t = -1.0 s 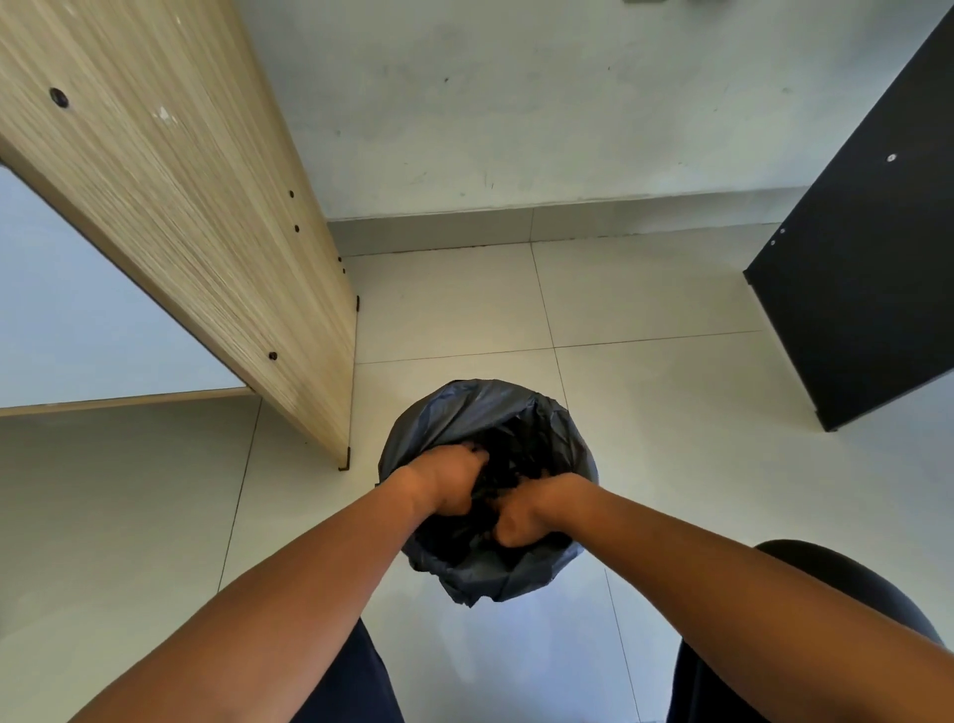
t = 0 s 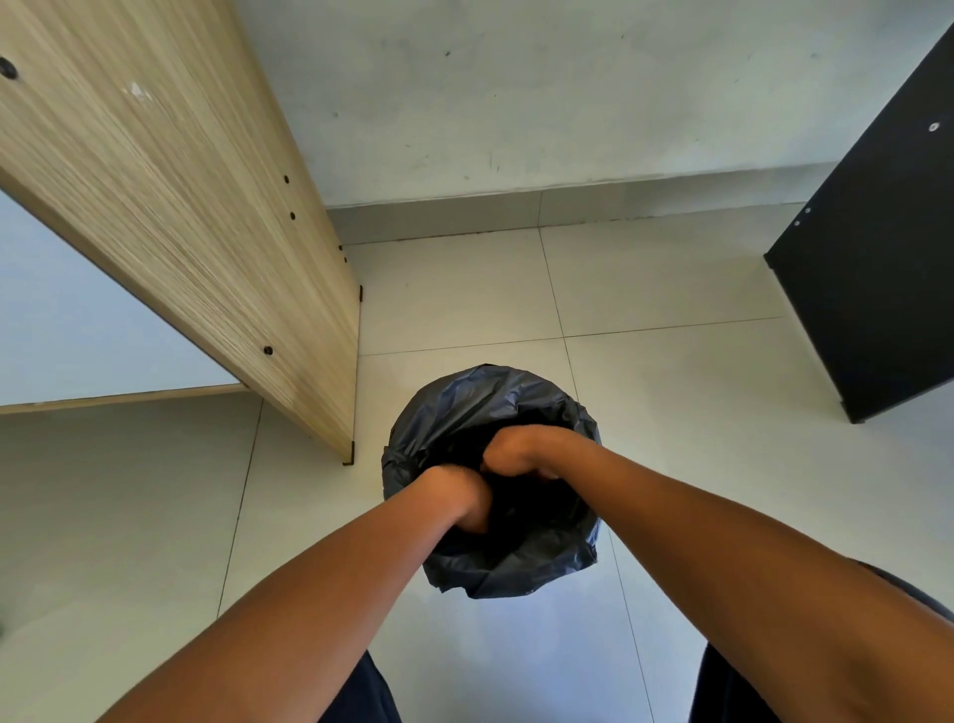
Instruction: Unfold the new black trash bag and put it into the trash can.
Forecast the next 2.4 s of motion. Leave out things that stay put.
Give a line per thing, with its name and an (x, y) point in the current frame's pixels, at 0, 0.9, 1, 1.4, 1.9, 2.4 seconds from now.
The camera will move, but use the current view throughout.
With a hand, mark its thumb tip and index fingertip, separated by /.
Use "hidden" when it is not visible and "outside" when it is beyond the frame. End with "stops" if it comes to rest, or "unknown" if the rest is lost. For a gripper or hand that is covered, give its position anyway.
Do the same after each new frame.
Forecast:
black trash bag: (492, 477) (490, 454) (489, 442) (483, 397) (458, 371) (442, 347)
small white trash can: (492, 492) (493, 470) (492, 461) (485, 432) (465, 408) (445, 392)
left hand: (486, 527)/(479, 507) (540, 559)/(531, 531) (507, 537)/(513, 530) (408, 456)/(444, 423) (447, 443)/(436, 398) (413, 410)/(368, 348)
right hand: (490, 459)/(491, 476) (501, 398)/(515, 415) (500, 393)/(508, 415) (564, 371)/(578, 382) (527, 377)/(537, 392) (499, 368)/(506, 388)

